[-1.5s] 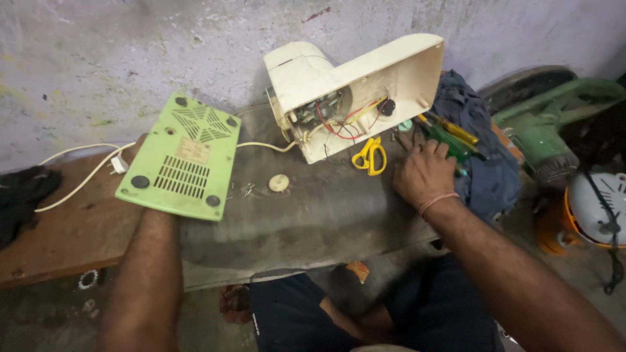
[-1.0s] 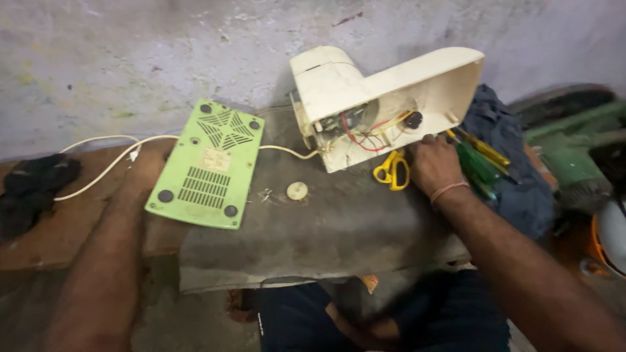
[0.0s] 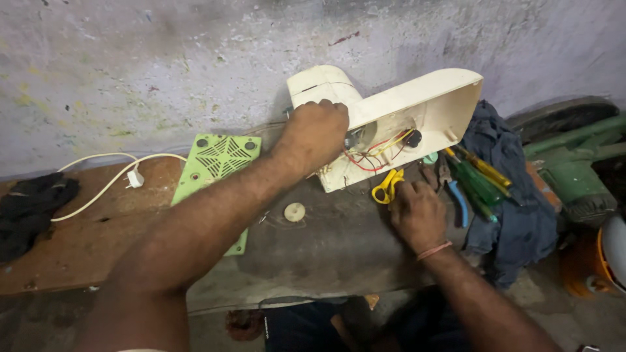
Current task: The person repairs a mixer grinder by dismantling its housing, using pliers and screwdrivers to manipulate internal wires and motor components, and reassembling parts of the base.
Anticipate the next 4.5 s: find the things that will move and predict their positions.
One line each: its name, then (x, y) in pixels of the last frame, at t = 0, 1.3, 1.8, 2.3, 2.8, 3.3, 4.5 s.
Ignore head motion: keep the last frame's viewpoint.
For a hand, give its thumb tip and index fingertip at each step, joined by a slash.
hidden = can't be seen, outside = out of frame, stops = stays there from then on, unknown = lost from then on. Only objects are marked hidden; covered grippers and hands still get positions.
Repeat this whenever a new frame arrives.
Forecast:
cream mixer grinder housing: (383, 125) (385, 100) (386, 102) (387, 101) (384, 96) (383, 96) (386, 100)
yellow-handled screwdriver: (485, 169) (485, 169) (485, 169) (485, 169) (472, 162) (479, 162) (344, 162)
left hand: (335, 132)/(335, 121) (319, 72)/(309, 69) (320, 74)/(309, 72) (322, 73)/(310, 71) (324, 68)/(312, 62) (323, 68)/(312, 63) (326, 73)/(315, 69)
right hand: (395, 201)/(400, 193) (368, 191)/(368, 184) (383, 189)/(384, 175) (358, 200)/(349, 184) (465, 176)/(482, 170) (482, 167)/(488, 161) (355, 174)/(350, 159)

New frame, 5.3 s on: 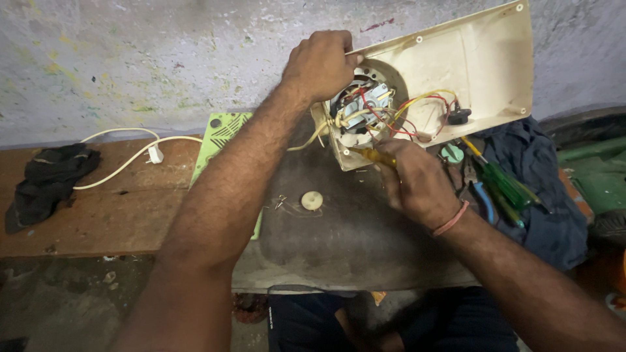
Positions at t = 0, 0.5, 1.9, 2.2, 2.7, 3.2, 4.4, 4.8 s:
yellow-handled screwdriver: (378, 156) (378, 157) (370, 159) (365, 157) (360, 156) (360, 153) (379, 146) (381, 145)
right hand: (378, 168)/(384, 153) (376, 168)/(389, 154) (374, 173)/(381, 159) (369, 177)/(375, 158) (362, 168)/(365, 143) (372, 167)/(367, 148) (390, 156)/(392, 143) (392, 156)/(397, 145)

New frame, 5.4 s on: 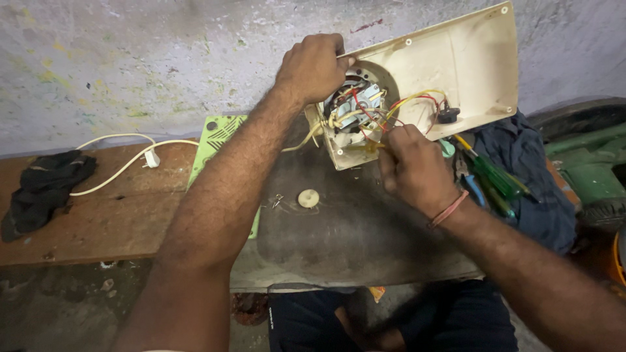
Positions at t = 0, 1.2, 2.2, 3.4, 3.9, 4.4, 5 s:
yellow-handled screwdriver: (373, 146) (376, 152) (550, 152) (452, 160) stops
blue-handled pliers: (467, 180) (467, 180) (467, 180) (461, 180) (462, 188) (430, 182) (379, 149)
right hand: (386, 153)/(391, 143) (385, 157)/(392, 152) (548, 179)/(552, 162) (442, 208)/(462, 199) (491, 186)/(482, 190) (448, 221)/(436, 211) (414, 179)/(420, 146)

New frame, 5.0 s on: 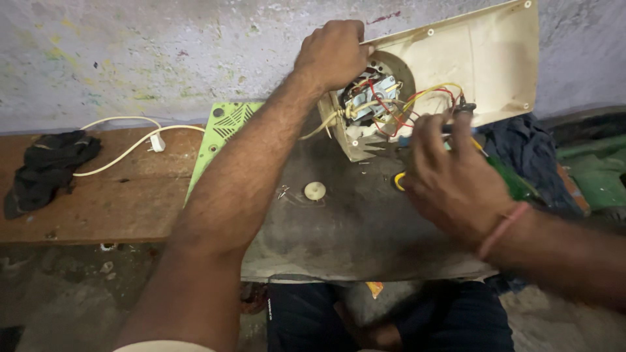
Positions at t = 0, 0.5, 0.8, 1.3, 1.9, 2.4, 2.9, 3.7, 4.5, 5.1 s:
blue-handled pliers: (403, 143) (368, 133) (364, 129) (395, 112) (400, 111) (401, 110) (398, 107) hidden hidden hidden
right hand: (429, 177)/(436, 143) (384, 152)/(391, 120) (380, 149)/(381, 117) (386, 150)/(381, 123) (387, 151)/(386, 118) (389, 151)/(389, 121) (393, 146)/(387, 119) (398, 159)/(401, 147) (390, 155)/(381, 118) (389, 152)/(388, 120)

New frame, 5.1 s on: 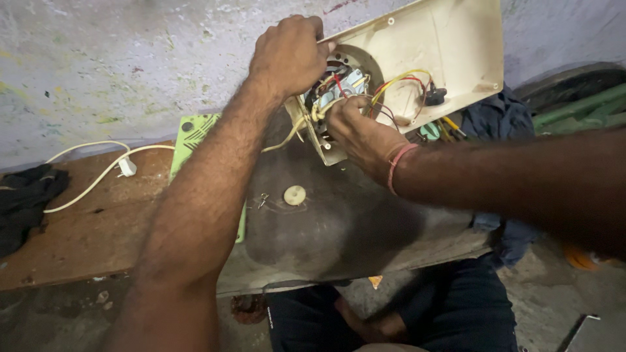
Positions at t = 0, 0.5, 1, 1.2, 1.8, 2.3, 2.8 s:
cream mixer grinder housing: (396, 77) (397, 78) (396, 79) (395, 84) (393, 125) (388, 128) (388, 128)
blue-handled pliers: hidden hidden hidden (389, 151) (451, 211) (436, 217) (432, 224)
left hand: (331, 46)/(317, 38) (332, 45)/(317, 37) (331, 50)/(317, 40) (329, 55)/(316, 46) (333, 126)/(332, 103) (375, 167)/(377, 142) (410, 185)/(415, 175)
right hand: (359, 148)/(354, 116) (363, 147)/(358, 122) (382, 156)/(376, 133) (433, 183)/(429, 155) (463, 255)/(444, 236) (442, 258)/(425, 246) (441, 271)/(419, 259)

